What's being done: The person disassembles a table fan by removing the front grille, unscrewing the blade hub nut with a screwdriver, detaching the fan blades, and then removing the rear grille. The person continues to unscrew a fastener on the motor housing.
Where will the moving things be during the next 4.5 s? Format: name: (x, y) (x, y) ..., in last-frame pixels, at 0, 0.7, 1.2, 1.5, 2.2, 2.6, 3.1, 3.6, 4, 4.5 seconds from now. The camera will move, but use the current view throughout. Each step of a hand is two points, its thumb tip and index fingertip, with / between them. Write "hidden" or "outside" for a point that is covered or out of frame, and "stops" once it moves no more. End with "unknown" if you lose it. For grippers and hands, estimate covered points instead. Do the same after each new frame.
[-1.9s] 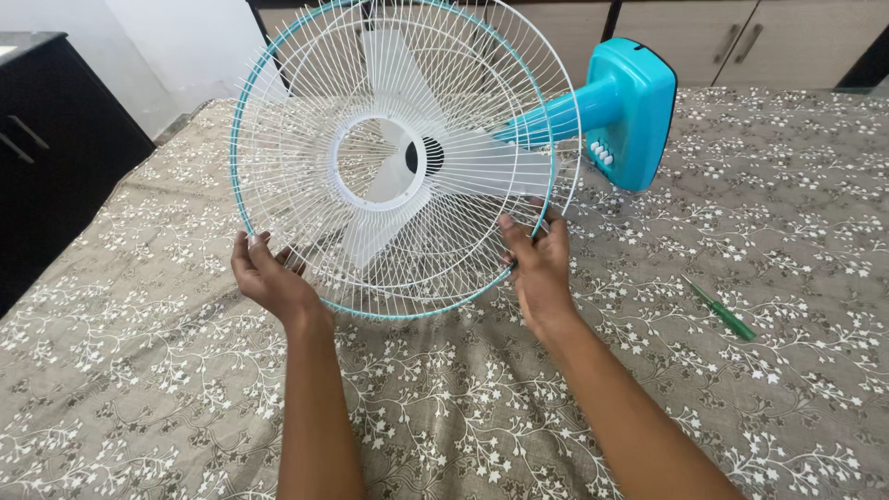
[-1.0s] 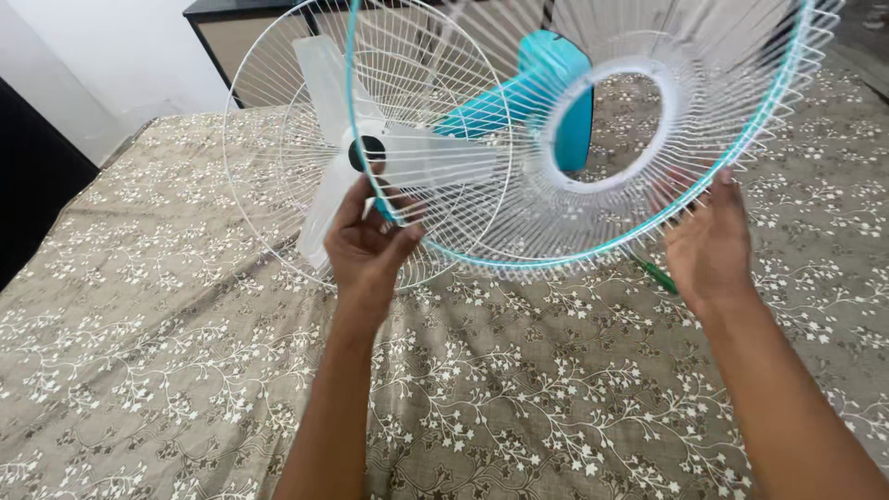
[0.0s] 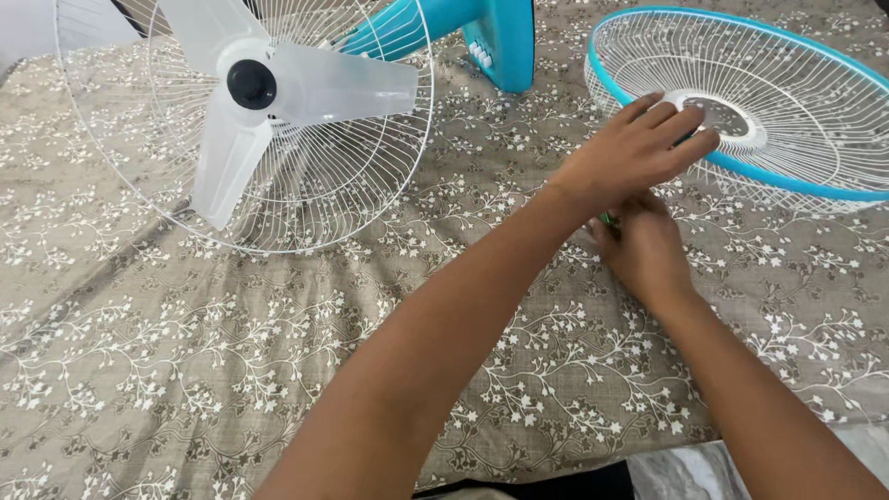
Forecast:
round wire front grille with blue rim: (736, 111) (623, 110) stops
green screwdriver: (610, 221) (549, 214) hidden hidden hidden hidden (461, 194) (461, 165) (397, 196) (352, 181)
blue table fan with white rear grille: (333, 62) (333, 62) (333, 62) (334, 59) (322, 59) (315, 51) (327, 62) (274, 60) (225, 30) (225, 30)
translucent white three-blade propeller: (253, 86) (253, 86) (253, 86) (253, 86) (253, 86) (253, 86) (253, 86) (253, 86) (262, 109) (260, 99)
black round hub nut: (251, 85) (251, 85) (251, 85) (251, 85) (251, 85) (251, 85) (251, 85) (251, 85) (251, 85) (246, 102)
left hand: (679, 152)/(710, 130) (551, 178)/(553, 146) (217, 203)/(183, 184) (220, 208)/(159, 191) (223, 213)/(159, 194) (206, 212)/(151, 193) (170, 211)/(183, 200) (180, 201)/(114, 186) (293, 149)/(273, 115) (303, 130)/(285, 92)
right hand: (594, 225)/(607, 203) (539, 225)/(544, 213) (423, 194)/(429, 211) (405, 201)/(411, 219) (399, 207)/(406, 222) (405, 198)/(411, 214) (457, 185)/(459, 205) (466, 162)/(472, 174) (400, 215)/(407, 205) (363, 206)/(360, 187)

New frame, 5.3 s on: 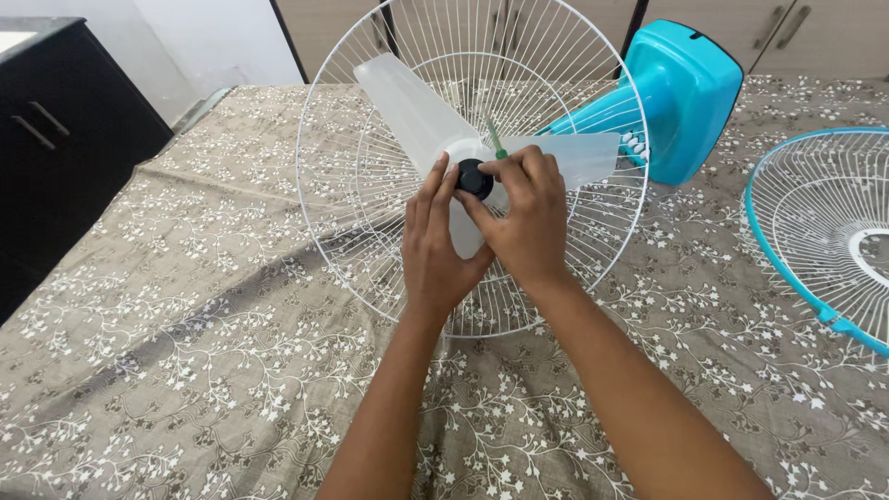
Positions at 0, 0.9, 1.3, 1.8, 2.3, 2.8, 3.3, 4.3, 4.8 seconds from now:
green screwdriver: (497, 147) (481, 134) (487, 140) (467, 138) (451, 145) (469, 135) (503, 153) (539, 155) (525, 187)
translucent white three-blade propeller: (471, 171) (475, 176) (480, 173) (473, 177) (468, 180) (477, 183) (487, 181) (479, 169) (466, 178)
left hand: (495, 231)/(451, 167) (487, 246)/(443, 166) (495, 231)/(421, 169) (479, 245)/(422, 172) (480, 247)/(417, 168) (484, 244)/(420, 174) (504, 238)/(425, 177) (491, 232)/(445, 182) (471, 226)/(450, 185)
right hand: (461, 194)/(485, 174) (460, 195)/(494, 172) (450, 181)/(489, 167) (457, 194)/(489, 170) (464, 203)/(490, 171) (457, 193)/(493, 168) (453, 174)/(493, 179) (454, 182)/(496, 177) (462, 221)/(489, 172)

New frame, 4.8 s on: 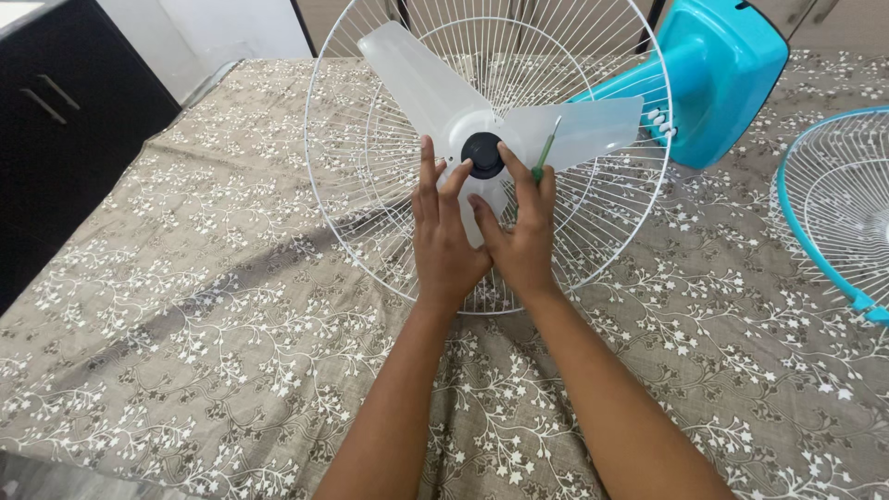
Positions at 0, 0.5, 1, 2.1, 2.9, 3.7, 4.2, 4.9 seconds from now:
right hand: (473, 198)/(503, 146) (472, 200)/(504, 173) (473, 200)/(500, 169) (471, 201)/(498, 175) (475, 204)/(514, 168) (472, 203)/(509, 169) (471, 202)/(510, 157) (472, 202)/(514, 156)

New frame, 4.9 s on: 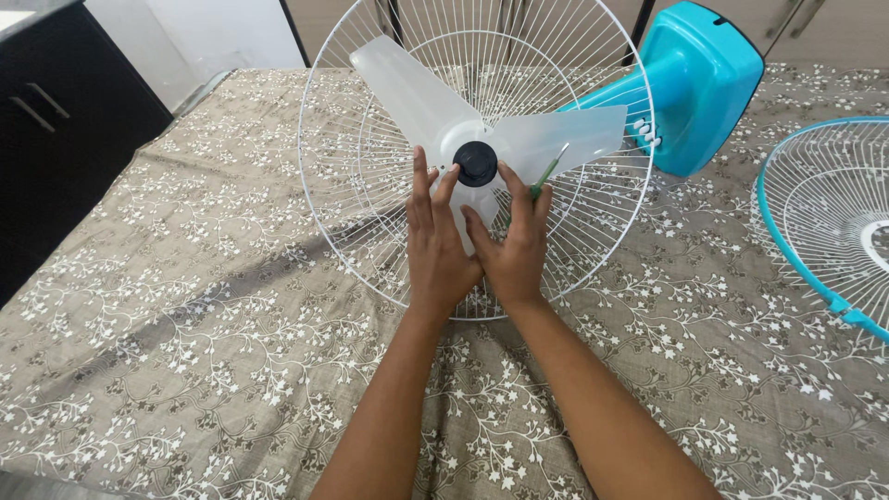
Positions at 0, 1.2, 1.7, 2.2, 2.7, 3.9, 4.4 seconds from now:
left hand: (472, 217)/(449, 165) (477, 217)/(452, 163) (476, 214)/(455, 163) (481, 219)/(455, 159) (498, 212)/(452, 160) stops
right hand: (465, 211)/(505, 167) (466, 208)/(500, 188) (467, 208)/(495, 183) (472, 204)/(494, 173) (498, 193)/(498, 168) stops

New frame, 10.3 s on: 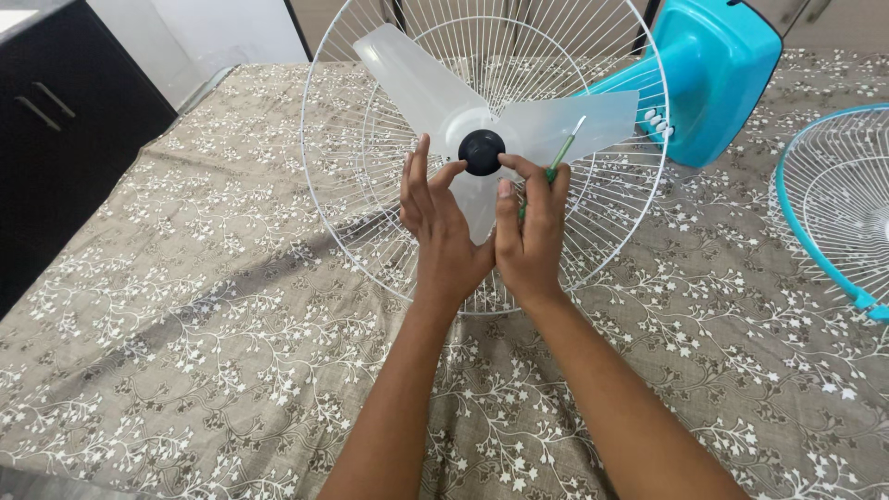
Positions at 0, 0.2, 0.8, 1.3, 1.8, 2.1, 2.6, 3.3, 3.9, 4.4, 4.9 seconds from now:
left hand: (502, 208)/(458, 157) (502, 208)/(460, 155) (501, 206)/(461, 164) (505, 206)/(459, 160) (505, 208)/(457, 150) (506, 209)/(461, 148) (507, 207)/(458, 148) (506, 204)/(464, 151) (505, 201)/(463, 151) (508, 204)/(466, 140) (506, 204)/(458, 152)

